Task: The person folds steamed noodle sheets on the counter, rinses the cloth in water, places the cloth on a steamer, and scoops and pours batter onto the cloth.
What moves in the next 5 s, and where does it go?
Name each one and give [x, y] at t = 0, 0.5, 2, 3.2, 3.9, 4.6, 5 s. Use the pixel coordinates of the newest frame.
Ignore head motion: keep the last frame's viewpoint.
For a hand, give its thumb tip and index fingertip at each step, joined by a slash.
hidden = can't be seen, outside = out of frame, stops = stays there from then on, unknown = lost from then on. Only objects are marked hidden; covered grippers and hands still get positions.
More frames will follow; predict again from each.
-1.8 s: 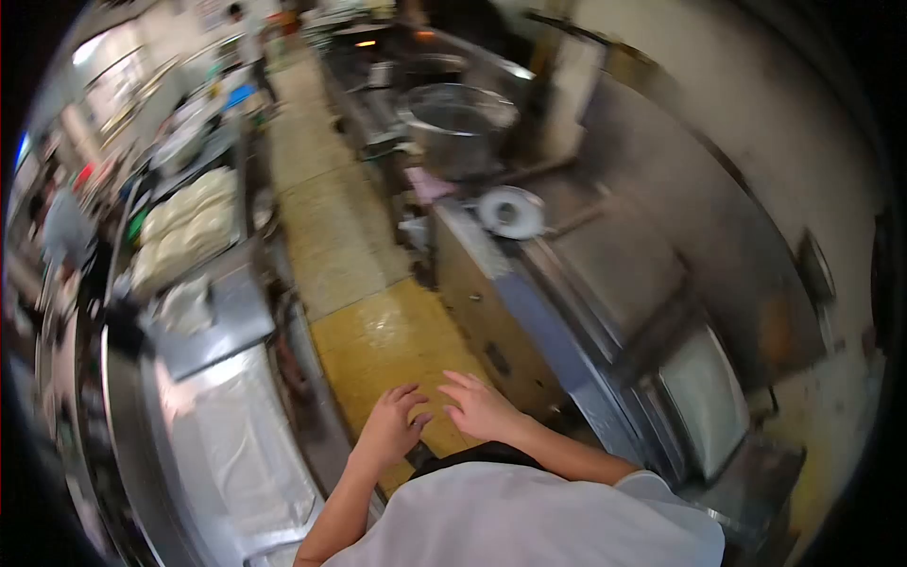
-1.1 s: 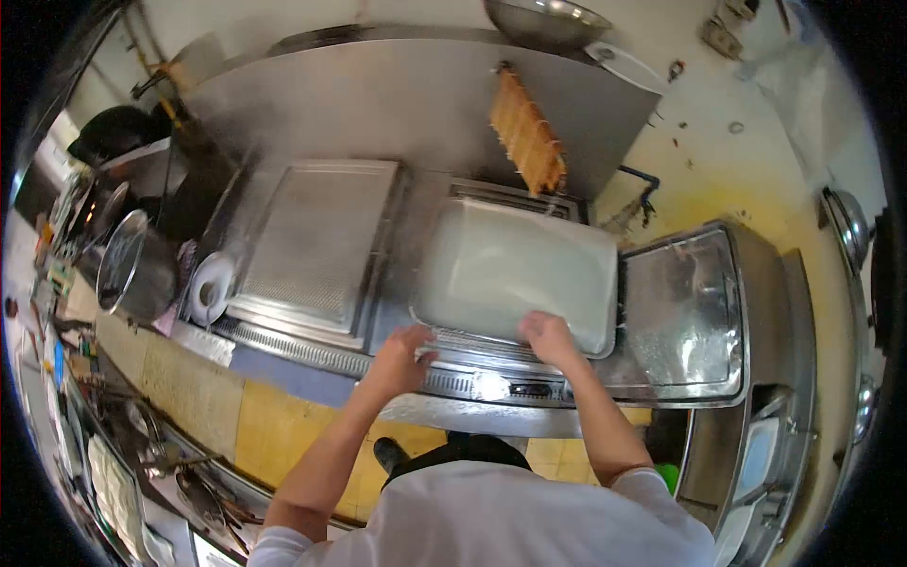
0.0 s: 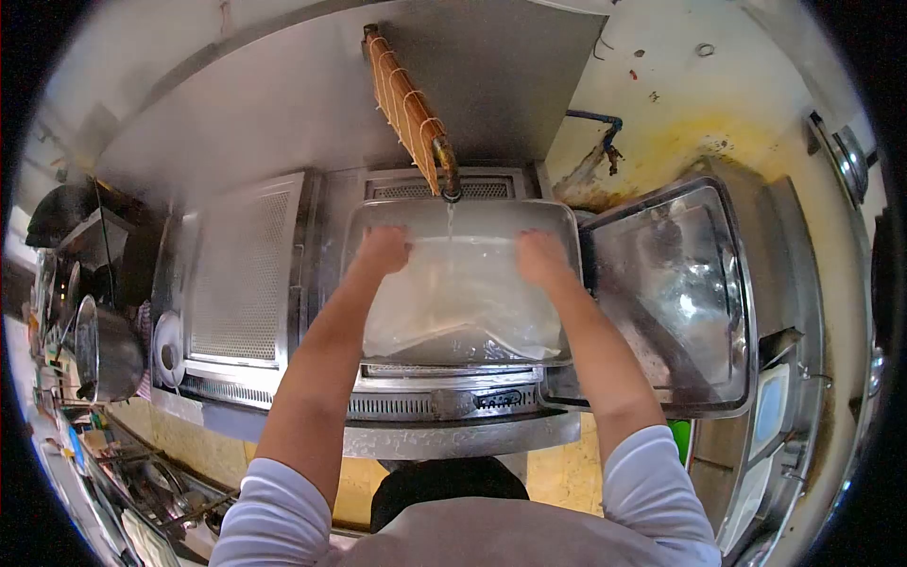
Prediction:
white steaming cloth: [461, 291] [456, 294] [463, 282] [73, 307] [60, 365] [170, 372] [222, 352]
left hand: [407, 245]/[403, 239] [379, 245]/[376, 243] [302, 236]/[309, 224] unknown
right hand: [528, 255]/[525, 247] [543, 254]/[547, 250] [632, 224]/[628, 206] unknown

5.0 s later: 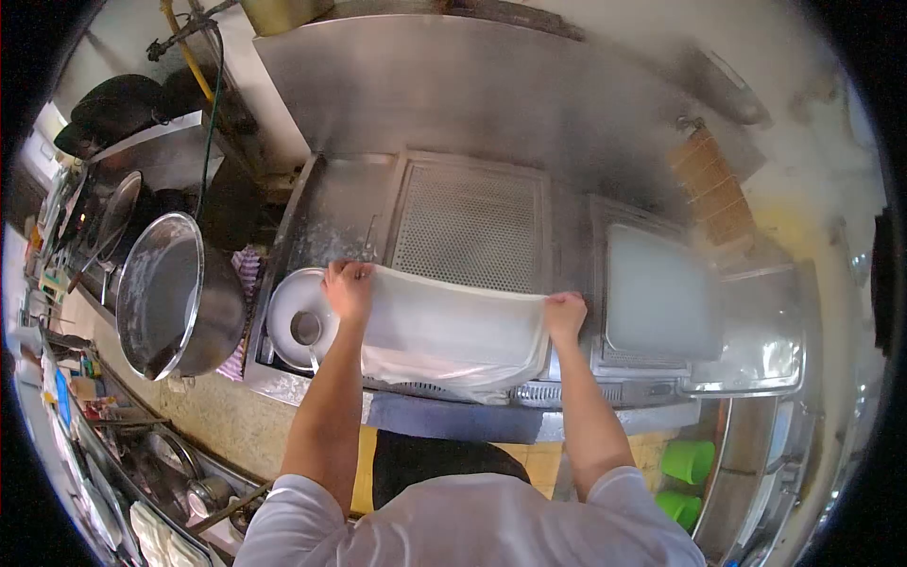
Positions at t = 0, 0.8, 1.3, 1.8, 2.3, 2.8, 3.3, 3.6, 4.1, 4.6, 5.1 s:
white steaming cloth: [451, 333] [458, 274] [446, 264] [439, 267] [437, 254] [453, 264] [453, 258] [452, 268] [458, 277] stops
left hand: [365, 270]/[364, 270] [387, 179]/[384, 178] [381, 180]/[373, 172] [384, 194]/[394, 175] [382, 193]/[395, 175] [374, 338]/[381, 321] [415, 344]/[417, 326] [403, 355]/[403, 337] [356, 323]/[357, 306] [350, 349]/[347, 333] [447, 409]/[446, 389]
right hand: [550, 299]/[551, 300] [554, 217]/[561, 220] [519, 222]/[535, 209] [401, 187]/[401, 181] [363, 345]/[367, 345] [515, 357]/[511, 353] [546, 232]/[561, 220] [540, 214]/[552, 195] [521, 344]/[544, 319] [399, 330]/[404, 333] [606, 333]/[615, 333]

